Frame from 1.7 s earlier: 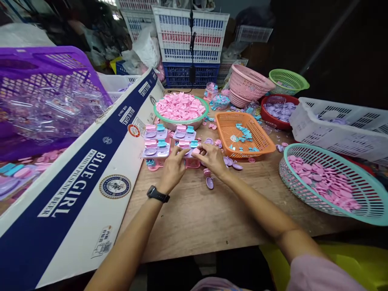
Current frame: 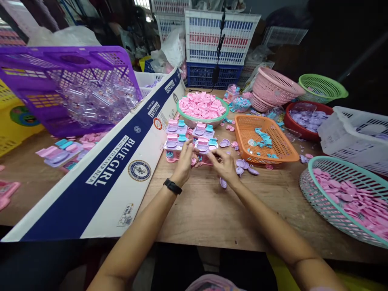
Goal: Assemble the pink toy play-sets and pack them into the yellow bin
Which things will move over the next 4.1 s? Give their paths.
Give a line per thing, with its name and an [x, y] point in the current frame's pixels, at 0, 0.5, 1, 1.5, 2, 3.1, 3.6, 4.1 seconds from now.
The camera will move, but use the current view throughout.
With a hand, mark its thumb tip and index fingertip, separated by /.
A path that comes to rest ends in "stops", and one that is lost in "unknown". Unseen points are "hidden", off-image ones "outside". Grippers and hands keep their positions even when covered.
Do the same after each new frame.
pink toy play-set with purple top: [175, 145] [175, 145] [175, 145] [175, 145] [178, 152] outside outside hidden
pink toy play-set with purple top: [205, 150] [205, 150] [205, 150] [205, 150] [207, 153] hidden [43, 215] hidden
left hand: [193, 142]/[196, 138] [174, 144]/[181, 145] [172, 153]/[183, 143] [172, 152]/[183, 145] [180, 161]/[173, 137] [5, 211]/outside [3, 235]/outside [87, 234]/[55, 212]
right hand: [208, 152]/[208, 157] [179, 158]/[180, 155] [180, 146]/[181, 147] [183, 147]/[179, 148] [206, 160]/[211, 143] unknown

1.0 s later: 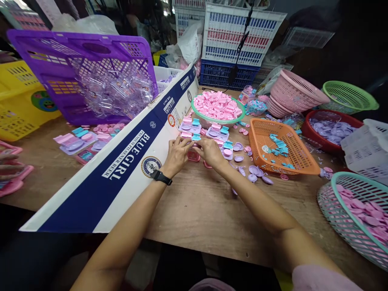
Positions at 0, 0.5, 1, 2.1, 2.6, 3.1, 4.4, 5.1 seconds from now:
pink toy play-set with purple top: [192, 147] [192, 147] [192, 152] outside outside hidden hidden hidden
pink toy play-set with purple top: [223, 151] [223, 151] [221, 156] hidden [58, 203] hidden hidden hidden
pink toy play-set with purple top: [190, 126] [190, 126] [190, 126] [190, 126] [190, 126] [190, 126] [175, 179] [181, 193]
pink toy play-set with purple top: [218, 133] [218, 133] [218, 133] [218, 133] [218, 133] [218, 133] [211, 186] [217, 195]
left hand: [185, 152]/[197, 143] [186, 151]/[197, 145] [193, 161]/[188, 136] [22, 194]/outside [19, 219]/outside [114, 239]/[85, 214] [193, 190]/[165, 167] [258, 227]/[272, 217]
right hand: [194, 146]/[194, 147] [197, 147]/[192, 148] [220, 163]/[226, 146] unknown

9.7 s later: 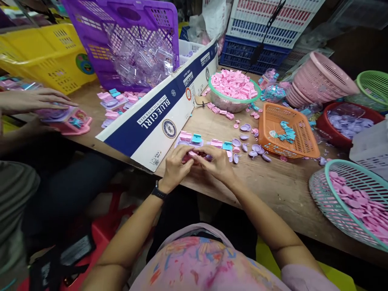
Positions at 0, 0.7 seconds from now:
left hand: [192, 156]/[196, 149] [185, 152]/[197, 143]
right hand: [194, 156]/[191, 152] [196, 147]/[193, 148]

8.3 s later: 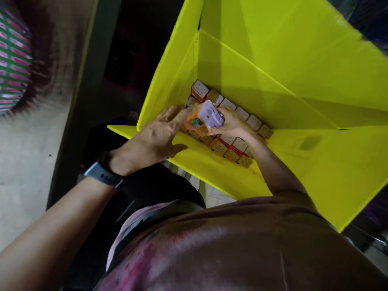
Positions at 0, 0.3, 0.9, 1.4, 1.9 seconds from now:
pink toy play-set with purple top: [205, 118] [194, 123] hidden outside outside
left hand: [189, 148]/[200, 112] [200, 144]/[197, 87] unknown

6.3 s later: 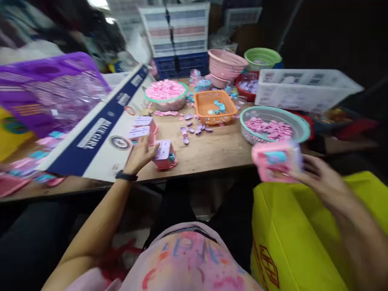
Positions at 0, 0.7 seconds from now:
pink toy play-set with purple top: [163, 154] [139, 145]
left hand: [166, 146]/[162, 138] [136, 150]/[142, 145]

